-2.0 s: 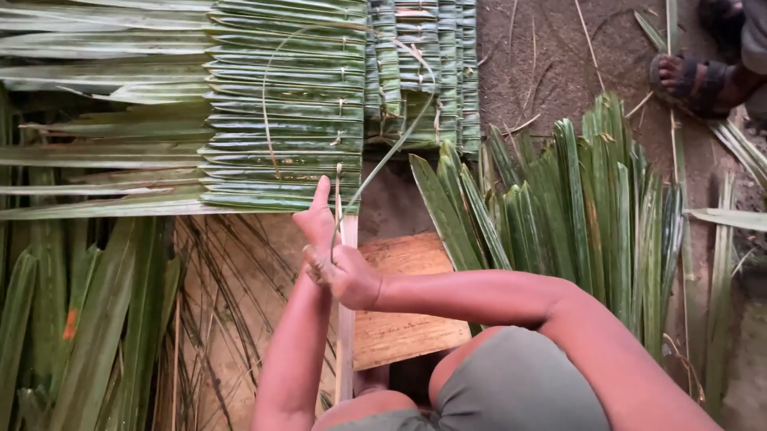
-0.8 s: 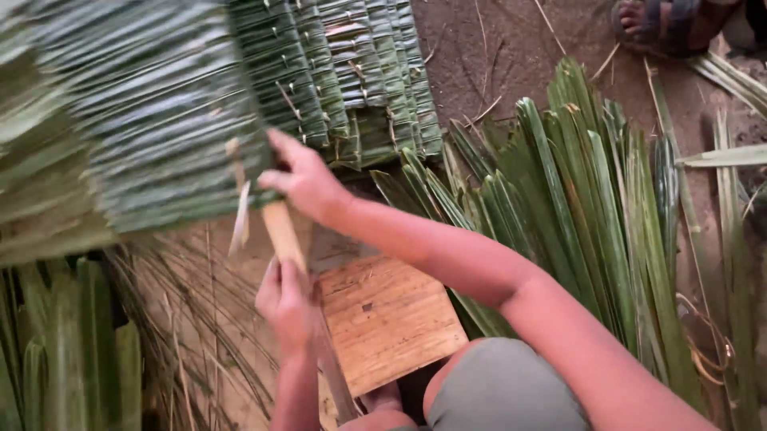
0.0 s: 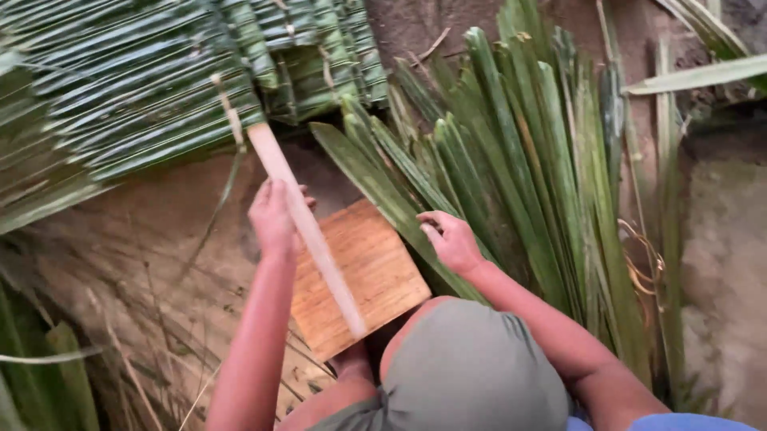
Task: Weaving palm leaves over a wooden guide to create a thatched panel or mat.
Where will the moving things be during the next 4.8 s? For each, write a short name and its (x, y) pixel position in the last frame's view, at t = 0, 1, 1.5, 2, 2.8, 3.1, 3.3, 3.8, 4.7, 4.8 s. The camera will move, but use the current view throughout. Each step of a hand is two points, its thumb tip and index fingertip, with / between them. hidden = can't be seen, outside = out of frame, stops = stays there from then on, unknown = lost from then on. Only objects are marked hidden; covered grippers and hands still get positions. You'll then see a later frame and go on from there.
woven palm thatch panel: (138, 84) (143, 137) (147, 133) (180, 150) stops
pale wooden guide slat: (307, 230) (301, 246) (303, 243) (331, 283) stops
long green palm leaf: (389, 204) (404, 212) (382, 226) (391, 238) (414, 268) (389, 257) (385, 257) (391, 247) (352, 261) (352, 262)
long green palm leaf: hidden hidden hidden hidden (405, 185) (405, 185) (405, 185) (416, 206) (305, 247) (304, 248)
left hand: (274, 182)/(276, 172) (367, 267)/(366, 253) (303, 235)/(300, 227) (333, 268)/(311, 251) (284, 249)/(290, 245) (280, 251)/(285, 244) (280, 250)/(287, 241) (290, 261)/(289, 262) (275, 265)/(275, 268) (273, 265)/(274, 269)
right hand: (424, 227)/(418, 218) (437, 232)/(430, 229) (409, 239)/(402, 238) (421, 250)/(408, 246) (493, 277)/(516, 257) (442, 219)/(451, 202) (429, 213)/(440, 197) (434, 213)/(426, 203) (311, 258)/(306, 251) (312, 259)/(305, 253)

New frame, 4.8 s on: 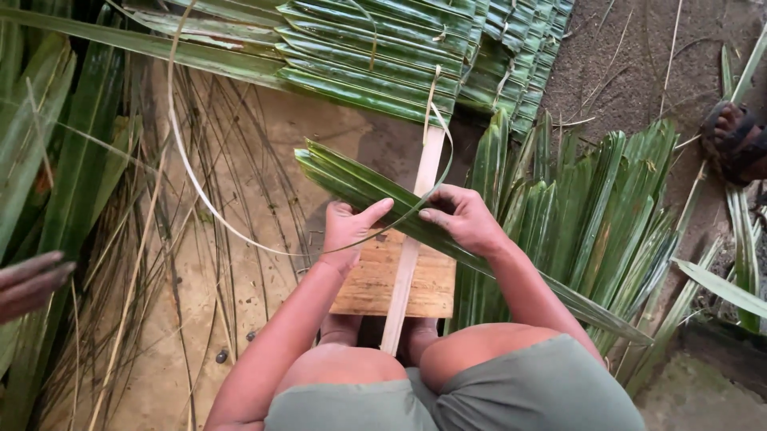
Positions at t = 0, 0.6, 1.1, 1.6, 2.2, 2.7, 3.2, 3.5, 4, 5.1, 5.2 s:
long green palm leaf: (449, 245) (444, 242) (446, 246) (449, 249) (449, 255) (453, 187) (451, 177) (459, 179) (461, 179) (456, 168) (458, 169)
long green palm leaf: (419, 206) (417, 203) (419, 210) (421, 211) (422, 217) (450, 167) (448, 157) (456, 159) (458, 161) (456, 152) (458, 153)
left hand: (391, 201)/(383, 204) (389, 201)/(378, 196) (387, 201)/(377, 194) (388, 199)/(375, 191) (390, 198)/(378, 195) (361, 155)/(342, 170) (345, 141)/(333, 162) (351, 139)/(341, 158) (360, 141)/(346, 155) (416, 145)/(393, 133) (416, 145)/(393, 134)
right hand: (421, 219)/(421, 210) (422, 213)/(422, 206) (413, 211)/(415, 203) (415, 215)/(417, 209) (415, 220)/(417, 212) (447, 179)/(455, 169) (441, 161)/(448, 153) (444, 161)/(448, 150) (444, 160)/(447, 147) (447, 175)/(459, 158) (441, 170)/(457, 158)

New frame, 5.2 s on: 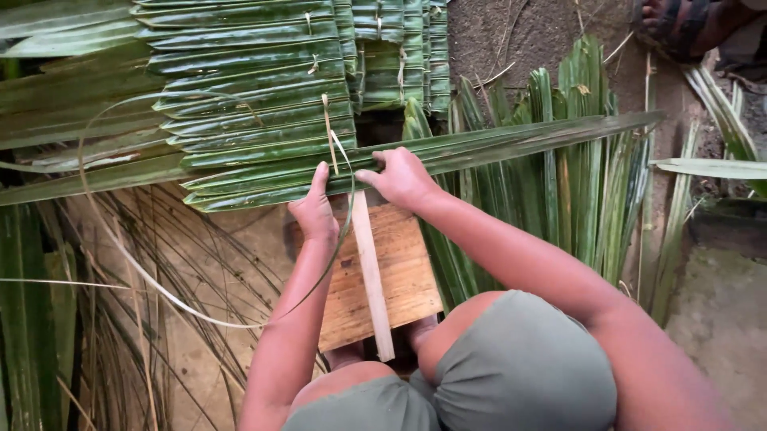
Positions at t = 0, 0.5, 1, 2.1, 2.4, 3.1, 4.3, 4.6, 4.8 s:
woven palm thatch panel: (252, 84) (252, 84) (252, 84) (249, 97) (249, 106) (245, 107) (244, 117) (234, 119) (232, 119)
long green palm leaf: (378, 171) (380, 171) (377, 176) (268, 196) (234, 202) (232, 210) (227, 215) stops
long green palm leaf: (374, 156) (374, 157) (371, 161) (265, 174) (236, 176) (235, 186) (231, 190) (224, 186) (225, 185)
left hand: (328, 164)/(305, 162) (330, 163)/(312, 162) (335, 164)/(319, 164) (232, 191)/(229, 198) (138, 200)/(115, 220) (304, 173)/(296, 179) (305, 167)/(296, 174) (298, 168)/(302, 181) (299, 165)/(302, 181)
right hand: (359, 179)/(375, 160) (348, 172)/(374, 161) (350, 168)/(372, 162) (326, 163)/(334, 158) (327, 164)/(336, 157) (325, 162)/(332, 156) (351, 164)/(353, 177) (338, 172)/(334, 186) (337, 169)/(330, 181)

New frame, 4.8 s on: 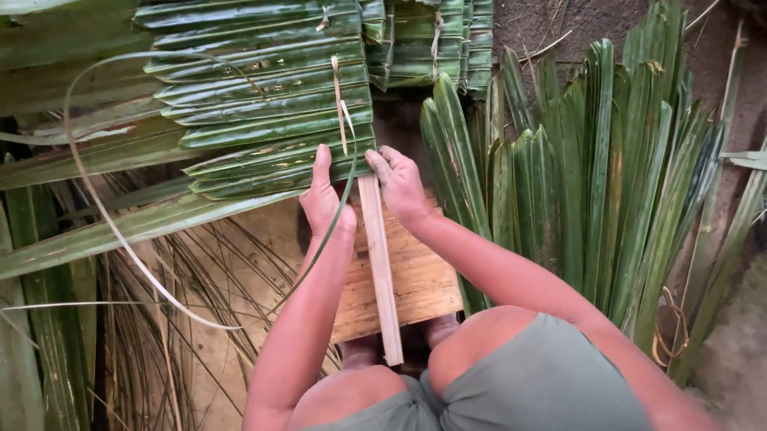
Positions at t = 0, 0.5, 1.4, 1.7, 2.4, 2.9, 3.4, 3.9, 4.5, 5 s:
woven palm thatch panel: (258, 93) (253, 90) (245, 78) (240, 71) (246, 73) (227, 83) (220, 89) (228, 84) (237, 76) (233, 74)
pale wooden guide slat: (381, 271) (377, 265) (369, 257) (361, 261) (353, 265) (347, 270) (341, 266) (343, 269) (350, 260) (349, 257)
thin stitching strip: (165, 295) (165, 295) (165, 295) (165, 295) (165, 295) (165, 295) (47, 347) (7, 366) (46, 101) (89, 292)
long green palm leaf: (246, 193) (238, 186) (226, 167) (221, 164) (222, 157) (217, 162) (209, 161) (213, 164) (208, 158) (209, 155)
long green palm leaf: (249, 164) (239, 157) (226, 141) (219, 141) (222, 135) hidden hidden hidden hidden hidden
left hand: (326, 146)/(329, 162) (327, 129)/(321, 142) (312, 109)/(299, 117) (312, 116)/(298, 120) (313, 115)/(308, 125) (309, 120)/(299, 117) (306, 120)/(298, 115) (304, 121)/(297, 118) (303, 118)/(303, 119) (302, 115)/(304, 117)
right hand: (366, 152)/(358, 164) (363, 138)/(354, 149) (351, 103)/(355, 108) (338, 112)/(343, 112) (328, 116)/(337, 115) (254, 77)/(246, 53) (233, 66)/(235, 53) (231, 33)/(230, 26) (333, 99)/(336, 95) (329, 98)/(324, 92)

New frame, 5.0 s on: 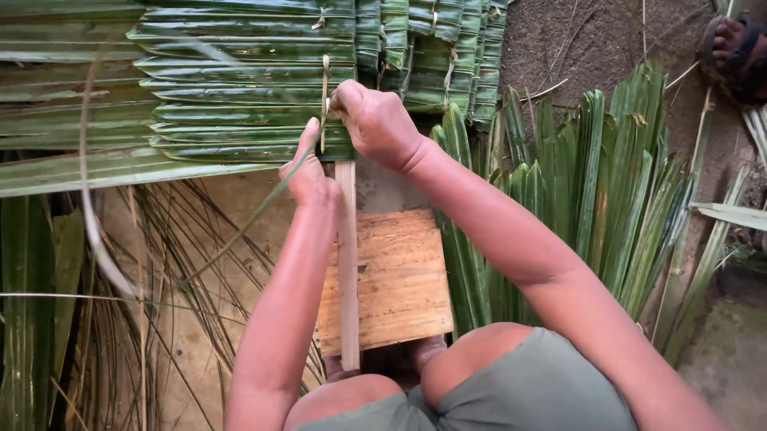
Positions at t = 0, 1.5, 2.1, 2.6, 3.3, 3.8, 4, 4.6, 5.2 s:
woven palm thatch panel: (246, 81) (250, 71) (249, 75) (246, 79) (253, 58) (251, 47) (249, 47) (253, 47) (261, 51)
pale wooden guide slat: (348, 266) (354, 283) (352, 284) (351, 281) (356, 279) (354, 277) (355, 278) (352, 272) (351, 280)
thin stitching strip: (114, 273) (66, 281) (38, 353) (77, 318) (81, 307) (105, 303) (80, 316) (110, 304) (96, 280)
long green palm leaf: (213, 157) (209, 168) (209, 172) (211, 173) (221, 168) (218, 166) (217, 165) (224, 165) (229, 156)
left hand: (309, 125)/(310, 128) (324, 120)/(310, 136) (321, 127)/(298, 137) (319, 133)/(303, 137) (322, 135)/(300, 130) (321, 134)/(299, 128) (322, 133)/(299, 128) (322, 133)/(305, 132) (328, 133)/(306, 131)
right hand: (339, 110)/(336, 104) (330, 136)/(336, 131) (339, 129)/(344, 140) (332, 133)/(338, 142) (330, 127)/(341, 139) (329, 127)/(345, 134) (332, 130)/(344, 136) (360, 137)/(363, 138) (333, 174)/(330, 171)

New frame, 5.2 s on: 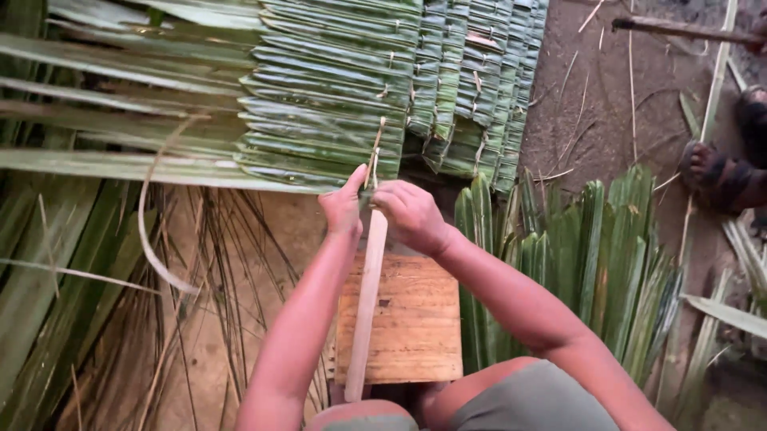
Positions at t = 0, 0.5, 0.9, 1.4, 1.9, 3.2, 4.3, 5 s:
woven palm thatch panel: (321, 96) (328, 75) (317, 73) (320, 79) (322, 86) (324, 100) (313, 107) (312, 105)
thin stitching strip: (156, 263) (381, 264) (574, 237) (354, 187) (399, 209) (350, 151) (381, 73) (363, 164)
long green palm leaf: (276, 177) (284, 178) (274, 183) (276, 184) (274, 177) (270, 181) (269, 192) (268, 185)
left hand: (366, 168)/(345, 165) (368, 168)/(349, 166) (356, 171)/(346, 167) (344, 166)/(335, 166) (349, 153)/(329, 169) (344, 158)/(331, 168) (356, 168)/(350, 179) (347, 174)/(348, 176)
right hand: (374, 200)/(370, 197) (411, 320)/(398, 313) (672, 260)/(623, 209) (357, 39)/(324, 26) (288, 60)/(275, 61) (351, 171)/(331, 143) (429, 149)/(424, 150) (363, 174)/(361, 169)

